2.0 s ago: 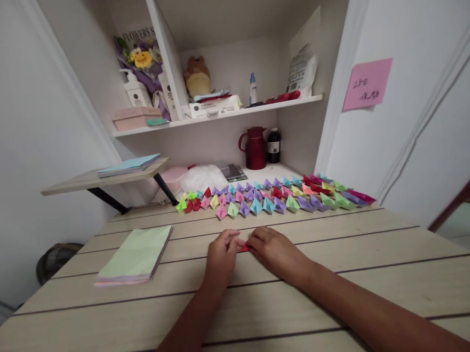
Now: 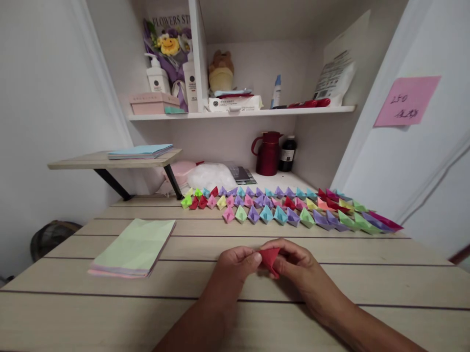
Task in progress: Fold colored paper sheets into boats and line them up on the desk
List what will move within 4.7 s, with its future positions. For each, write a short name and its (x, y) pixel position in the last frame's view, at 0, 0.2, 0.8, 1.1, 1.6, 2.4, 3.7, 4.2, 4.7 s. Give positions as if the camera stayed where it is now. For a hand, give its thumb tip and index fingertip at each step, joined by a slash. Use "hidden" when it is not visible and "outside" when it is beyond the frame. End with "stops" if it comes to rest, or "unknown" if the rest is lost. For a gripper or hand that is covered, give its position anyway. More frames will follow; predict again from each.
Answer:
red folded paper: (269, 259) (272, 261) (269, 268) (265, 268) (256, 256) (259, 258) (276, 251) (280, 261) (281, 275)
left hand: (265, 256)/(268, 263) (265, 254)/(270, 261) (260, 251)/(270, 259) (262, 254)/(266, 267) (251, 246)/(256, 252) (254, 245)/(254, 260) (280, 271)/(278, 240) (278, 271)/(267, 235) (278, 266)/(277, 265)
right hand: (268, 259)/(263, 251) (269, 259)/(264, 255) (267, 264)/(262, 265) (264, 261)/(263, 243) (270, 249)/(258, 246) (262, 264)/(267, 272) (280, 258)/(280, 268) (285, 269)/(280, 274) (286, 282)/(281, 291)

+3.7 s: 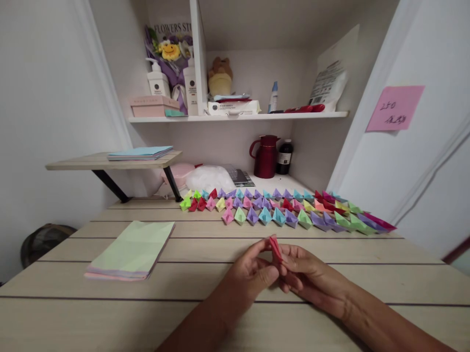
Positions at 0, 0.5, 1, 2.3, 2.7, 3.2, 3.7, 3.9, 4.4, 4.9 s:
red folded paper: (276, 250) (280, 261) (282, 274) (261, 271) (262, 267) (265, 254) (261, 256) (265, 262) (266, 266) (268, 267)
left hand: (281, 270)/(278, 240) (278, 271)/(267, 236) (278, 265)/(277, 265) (261, 253)/(262, 263) (261, 252)/(263, 269) (263, 254)/(264, 255) (255, 257)/(257, 260) (259, 262)/(262, 264) (257, 261)/(262, 254) (260, 266)/(267, 270)
right hand: (280, 257)/(280, 268) (285, 268)/(280, 274) (286, 281)/(281, 291) (264, 263)/(266, 285) (261, 275)/(264, 290) (262, 260)/(264, 273) (271, 263)/(266, 247) (270, 265)/(266, 247) (270, 264)/(271, 271) (271, 267)/(270, 274)

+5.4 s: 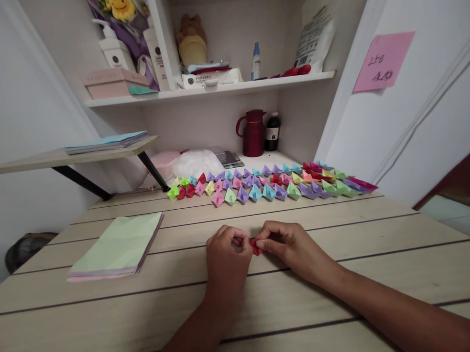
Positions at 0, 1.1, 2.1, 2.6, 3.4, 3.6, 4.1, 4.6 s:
left hand: (244, 241)/(250, 243) (255, 249)/(256, 249) (245, 248)/(249, 250) (244, 248)/(249, 248) (248, 246)/(251, 250) stops
right hand: (257, 241)/(260, 251) (259, 239)/(258, 245) (263, 248)/(263, 245) (261, 248)/(259, 244) (265, 245)/(255, 241) stops

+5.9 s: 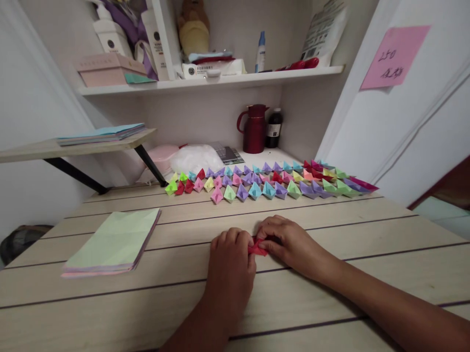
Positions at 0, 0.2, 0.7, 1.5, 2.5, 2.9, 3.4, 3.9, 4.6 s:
red folded paper: (257, 247) (258, 248) (254, 238) (260, 233) (262, 236) (243, 222) (247, 224) (262, 237) (261, 237)
left hand: (248, 255)/(253, 250) (251, 253)/(253, 250) (243, 245)/(247, 245) (248, 240)/(249, 245) (253, 242)/(254, 249) (244, 225)/(242, 236) (247, 227)/(251, 233) (266, 240)/(262, 250) (263, 235)/(267, 248)
right hand: (262, 241)/(260, 246) (261, 241)/(262, 248) (259, 248)/(259, 244) (261, 236)/(268, 236) (260, 240)/(255, 229) (263, 221)/(259, 215) (266, 227)/(259, 242) (266, 227)/(271, 249) (268, 226)/(267, 250)

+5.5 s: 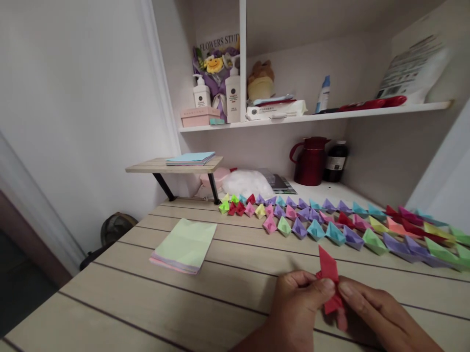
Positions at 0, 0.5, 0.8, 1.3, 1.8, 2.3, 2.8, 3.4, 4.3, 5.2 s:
red folded paper: (330, 281) (329, 277) (327, 272) (316, 268) (328, 286) (327, 287) (328, 288) (328, 288) (332, 287) (322, 280)
left hand: (333, 280)/(329, 292) (333, 276)/(333, 297) (333, 275)/(330, 294) (313, 276)/(309, 287) (307, 289)/(313, 297) (306, 290)/(312, 299) (307, 291)/(315, 299) (309, 292)/(316, 301) (310, 292)/(317, 301) (317, 287)/(314, 269)
right hand: (335, 288)/(345, 328) (323, 300)/(337, 331) (330, 298)/(333, 327) (342, 274)/(334, 252) (332, 299)/(320, 283) (332, 303)/(320, 287) (332, 303)/(319, 286) (333, 305)/(318, 284) (337, 297)/(318, 265) (334, 283)/(331, 281)

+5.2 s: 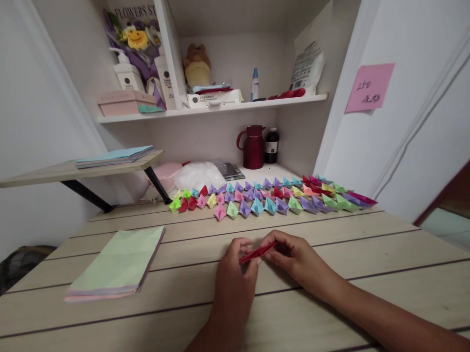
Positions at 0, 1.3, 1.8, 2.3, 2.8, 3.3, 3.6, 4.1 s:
left hand: (254, 261)/(252, 246) (248, 269)/(255, 265) (249, 268)/(255, 267) (250, 269)/(254, 263) (255, 275)/(259, 260) (248, 265)/(255, 258) (248, 266)/(256, 265) (253, 268)/(255, 260)
right hand: (265, 253)/(263, 252) (267, 261)/(259, 256) (267, 259)/(259, 260) (268, 260)/(260, 260) (270, 257)/(268, 262) (268, 254)/(264, 256) (265, 259)/(265, 261) (267, 259)/(266, 263)

